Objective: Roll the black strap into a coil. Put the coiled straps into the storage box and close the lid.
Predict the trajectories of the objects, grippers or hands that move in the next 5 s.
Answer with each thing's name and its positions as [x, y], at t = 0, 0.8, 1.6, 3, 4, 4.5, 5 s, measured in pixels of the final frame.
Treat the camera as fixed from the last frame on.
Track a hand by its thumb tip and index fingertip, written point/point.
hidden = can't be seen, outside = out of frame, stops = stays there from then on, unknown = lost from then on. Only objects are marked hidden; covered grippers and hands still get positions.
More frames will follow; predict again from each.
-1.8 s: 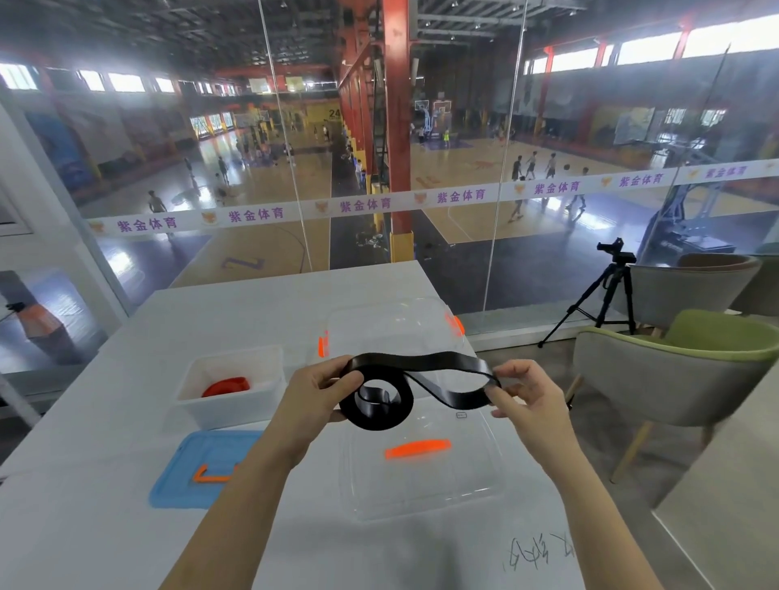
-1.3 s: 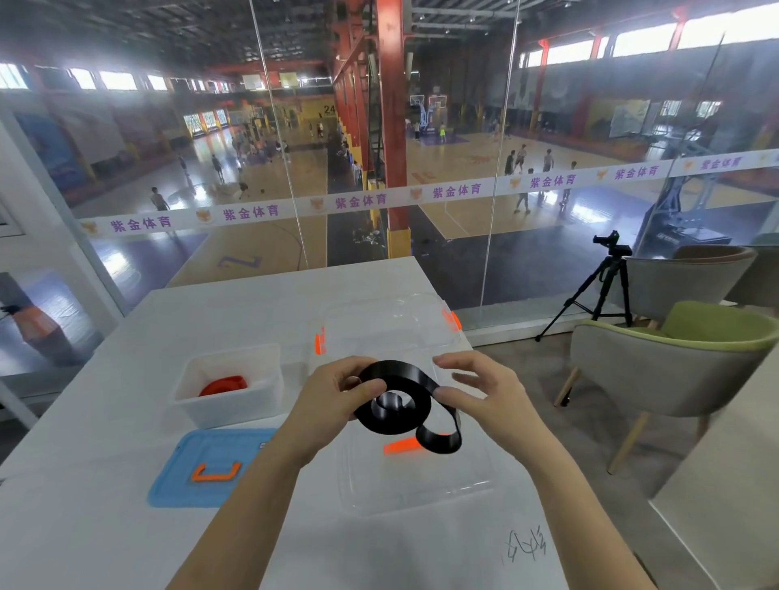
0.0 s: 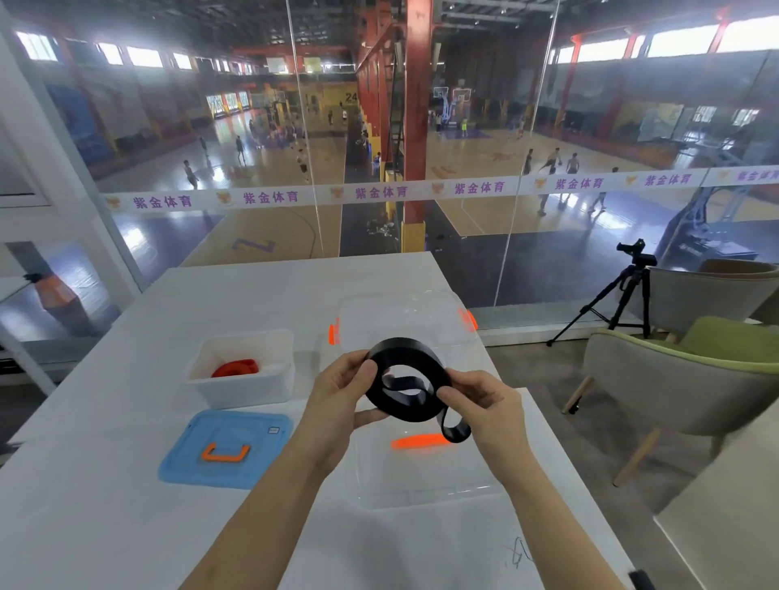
black strap: [405, 380] [333, 382] [333, 347] [370, 342] [365, 351] stops
left hand: [370, 363]/[381, 357] [316, 363]/[325, 353] [303, 335]/[313, 335] [352, 322]/[334, 310] [351, 327]/[333, 312] [352, 356]/[342, 340] [359, 442]/[347, 425]
right hand: [443, 393]/[444, 375] [356, 366]/[354, 349] [361, 342]/[362, 330] [382, 334]/[381, 334] [377, 339]/[382, 339] [394, 342]/[393, 334] [457, 433]/[459, 421]

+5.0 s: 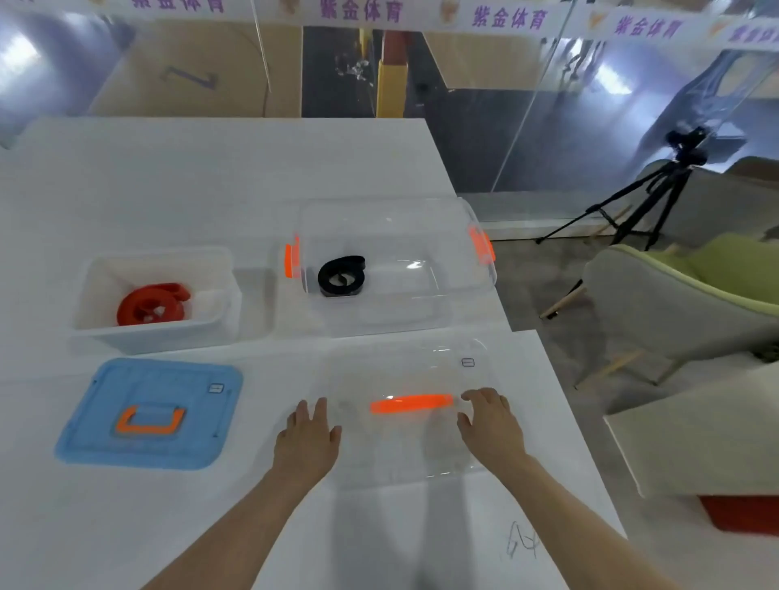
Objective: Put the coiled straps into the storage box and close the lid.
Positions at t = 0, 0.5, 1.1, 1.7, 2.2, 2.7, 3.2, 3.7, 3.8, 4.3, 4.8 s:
clear lid with orange handle: [411, 406] [407, 411] [422, 392] [395, 263] [391, 254] [392, 252] [402, 250] stops
blue lid with orange handle: [152, 411] [152, 411] [152, 411] [152, 411] [152, 411] [152, 411] [152, 411] [152, 411] [152, 411] [153, 418] [112, 364]
left hand: [336, 425]/[318, 397] [357, 429]/[325, 404] [357, 413]/[317, 380] [332, 261]/[303, 241] [365, 296]/[331, 253] [369, 293]/[330, 251] [299, 334]/[283, 305] [119, 412]/[108, 383] [95, 424]/[86, 399] [99, 435]/[90, 416] [33, 418]/[14, 384]
right hand: [462, 415]/[464, 396] [467, 419]/[481, 394] [495, 407]/[513, 388] [472, 267]/[482, 256] [452, 271]/[463, 247] [451, 267]/[461, 246] [367, 317]/[366, 300] [194, 412]/[198, 389] [175, 426]/[185, 397] [187, 439]/[208, 417] [170, 395]/[185, 363]

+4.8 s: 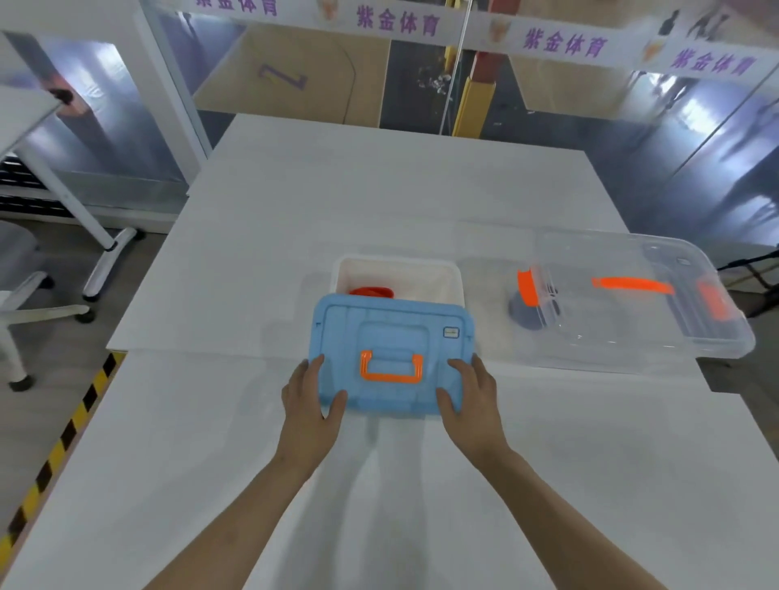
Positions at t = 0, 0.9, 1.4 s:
blue lid with orange handle: [392, 355] [399, 287] [398, 294]
left hand: [340, 394]/[320, 359] [363, 313]/[347, 288] [360, 323]/[333, 297]
right hand: [440, 394]/[451, 366] [432, 318]/[444, 302] [432, 323]/[443, 304]

